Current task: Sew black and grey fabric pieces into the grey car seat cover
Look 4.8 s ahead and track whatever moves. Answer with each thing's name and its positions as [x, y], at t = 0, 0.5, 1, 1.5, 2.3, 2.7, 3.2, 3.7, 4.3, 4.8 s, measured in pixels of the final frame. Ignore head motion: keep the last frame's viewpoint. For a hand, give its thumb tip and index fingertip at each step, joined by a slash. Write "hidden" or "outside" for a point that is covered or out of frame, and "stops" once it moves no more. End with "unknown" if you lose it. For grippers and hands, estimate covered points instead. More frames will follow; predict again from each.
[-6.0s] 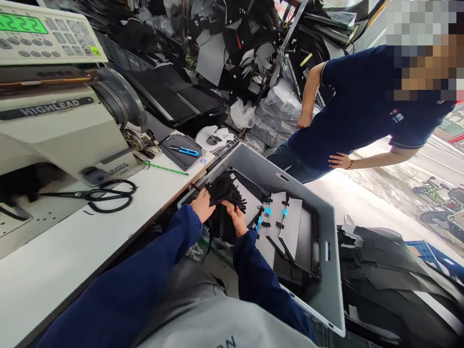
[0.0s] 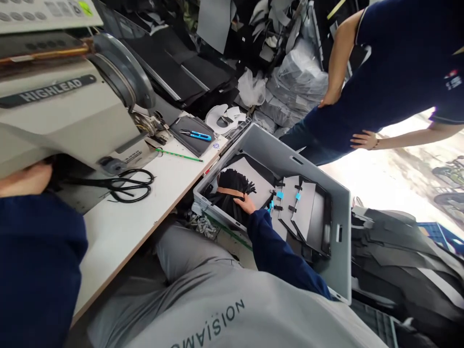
banded bundle of black fabric strips: hidden hidden [237, 186] [239, 188] [238, 188] [239, 188] [239, 189] [243, 190] [242, 191] [261, 183]
small bunch of black fabric strips: hidden hidden hidden hidden hidden hidden hidden [227, 182] [221, 187] [215, 191]

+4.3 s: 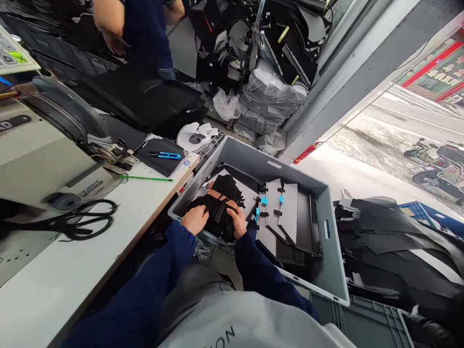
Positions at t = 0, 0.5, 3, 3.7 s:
banded bundle of black fabric strips: [221, 202] [239, 191] [254, 175] [254, 175]
small bunch of black fabric strips: [191, 202] [184, 208] [109, 264] hidden
left hand: [206, 212]/[205, 213] [186, 223]/[185, 224] [120, 285]/[119, 289] unknown
right hand: [228, 209]/[230, 204] [248, 199]/[250, 195] [182, 249]/[181, 253] [87, 330]/[87, 299]

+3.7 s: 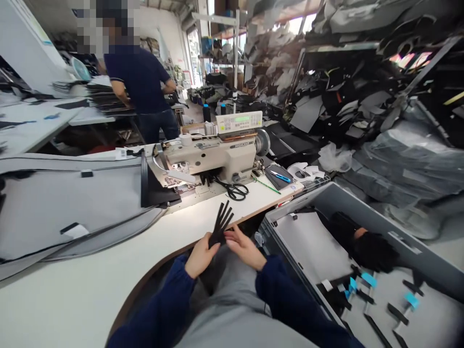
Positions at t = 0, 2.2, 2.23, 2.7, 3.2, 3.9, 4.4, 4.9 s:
black scissors: [233, 189] hidden hidden hidden hidden [229, 190] [255, 196] [272, 171]

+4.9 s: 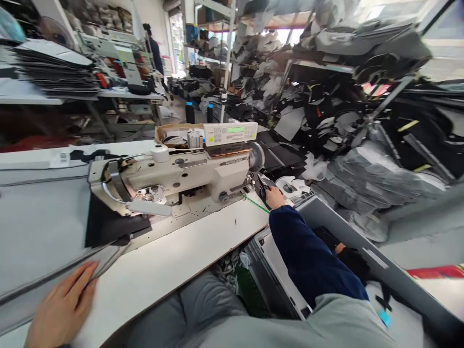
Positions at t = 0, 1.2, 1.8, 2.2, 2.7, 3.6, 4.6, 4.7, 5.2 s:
single black fabric strip: hidden [207, 199] [165, 261] [160, 261] [158, 256] [141, 223] stops
grey and black car seat cover: [40, 227] [40, 227] [40, 227] [40, 227] [40, 227] outside outside outside outside
right hand: [264, 195]/[261, 195] [209, 202]/[207, 201] [192, 263]/[188, 266] [172, 246]/[172, 249] [165, 252]/[168, 254] [152, 224]/[140, 227] [144, 239]/[140, 238] stops

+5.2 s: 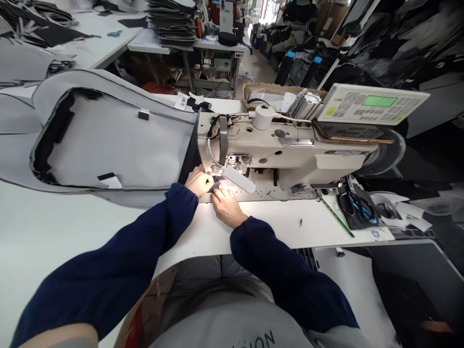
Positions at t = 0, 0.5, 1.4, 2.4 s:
grey and black car seat cover: [112, 140] [111, 141] [111, 139] [97, 135]

